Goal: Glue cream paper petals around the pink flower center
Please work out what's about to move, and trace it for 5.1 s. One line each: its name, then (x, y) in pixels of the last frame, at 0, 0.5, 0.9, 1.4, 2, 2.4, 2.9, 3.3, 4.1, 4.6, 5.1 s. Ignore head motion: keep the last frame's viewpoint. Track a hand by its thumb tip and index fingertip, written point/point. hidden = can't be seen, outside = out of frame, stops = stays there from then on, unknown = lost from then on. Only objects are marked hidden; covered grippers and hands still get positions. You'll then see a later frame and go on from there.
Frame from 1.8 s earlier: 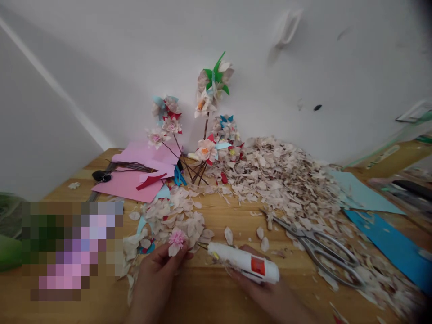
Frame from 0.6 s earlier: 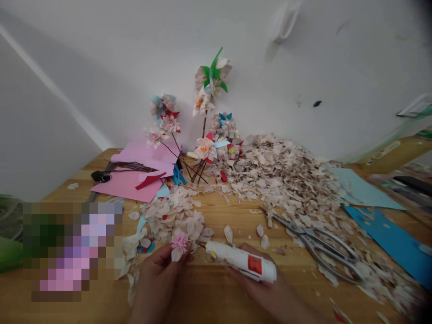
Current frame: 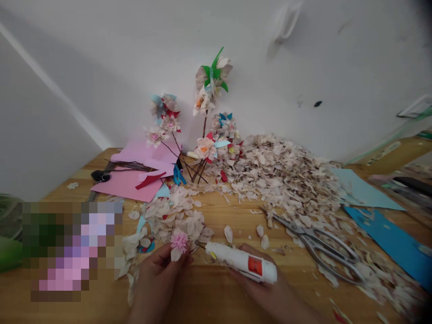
pink-centered paper flower: (179, 241) (178, 241) (178, 241) (179, 241) (184, 249) (185, 254) (195, 261) (204, 278) (203, 272) (205, 274) (195, 253)
white hot glue gun: (240, 260) (240, 262) (241, 259) (241, 258) (251, 218) stops
cream paper petal: hidden hidden hidden hidden (201, 258) (201, 258) (208, 277) (213, 294) (210, 297) (210, 304) (221, 244)
left hand: (193, 243)/(190, 256) (191, 242)/(188, 256) (192, 242)/(188, 257) (192, 244)/(188, 259) (199, 248)/(196, 270) (199, 254)/(196, 272) (202, 269)/(196, 295) (210, 282)/(210, 299) (210, 280)/(209, 301) (211, 277)/(212, 294) (203, 264)/(200, 279)
right hand: (231, 272)/(241, 277) (232, 272)/(243, 277) (231, 270)/(242, 275) (232, 269)/(241, 274) (246, 225)/(245, 220) (246, 227)/(254, 211) (218, 265)/(217, 227) (213, 288)/(203, 236) (215, 295)/(202, 244) (214, 303)/(200, 250) (223, 239)/(232, 220)

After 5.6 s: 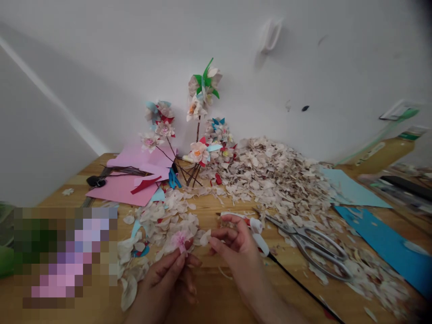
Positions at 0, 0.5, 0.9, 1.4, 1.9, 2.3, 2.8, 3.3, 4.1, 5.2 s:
pink-centered paper flower: (180, 241) (157, 240) (157, 243) (157, 243) (163, 243) (167, 243) (174, 250) (174, 248) (170, 238) (138, 223)
cream paper petal: (205, 238) (185, 236) (173, 231) (169, 234) (170, 235) (175, 236) (183, 246) (183, 243) (177, 231) hidden
left hand: (187, 254)/(198, 258) (171, 247)/(179, 252) (170, 250)/(175, 257) (169, 249)/(173, 254) (168, 254)/(173, 260) (169, 255)/(175, 256) (173, 262)/(181, 272) (173, 262)/(181, 272) (170, 254)/(176, 263) (152, 231)/(158, 228)
right hand: (209, 235)/(223, 220) (190, 235)/(206, 223) (175, 232)/(192, 224) (173, 235)/(188, 230) (172, 249)/(182, 237) (176, 266)/(185, 237) (183, 251)/(192, 232) (183, 254)/(196, 234) (180, 274)/(195, 233) (190, 212)/(181, 200)

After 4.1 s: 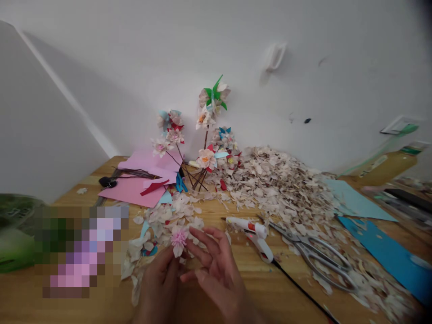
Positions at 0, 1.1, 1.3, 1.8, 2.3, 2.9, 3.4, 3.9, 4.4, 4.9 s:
pink-centered paper flower: (179, 238) (152, 222) (160, 228) (147, 220) (124, 209) (132, 210) (165, 221) (171, 225) (163, 219) (162, 218)
left hand: (180, 252)/(184, 263) (165, 230)/(169, 228) (166, 233)/(170, 232) (154, 224)/(162, 222) (135, 214)/(141, 211) (142, 215)/(149, 213) (161, 228)/(165, 222) (162, 232)/(168, 226) (157, 227)/(162, 220) (163, 226)/(168, 227)
right hand: (193, 269)/(205, 232) (197, 215)/(189, 203) (197, 212)/(187, 203) (202, 223)/(202, 213) (189, 245)/(175, 232) (198, 214)/(193, 201) (203, 220)/(195, 204) (199, 247)/(187, 224) (196, 243)/(182, 227) (188, 238)/(187, 225)

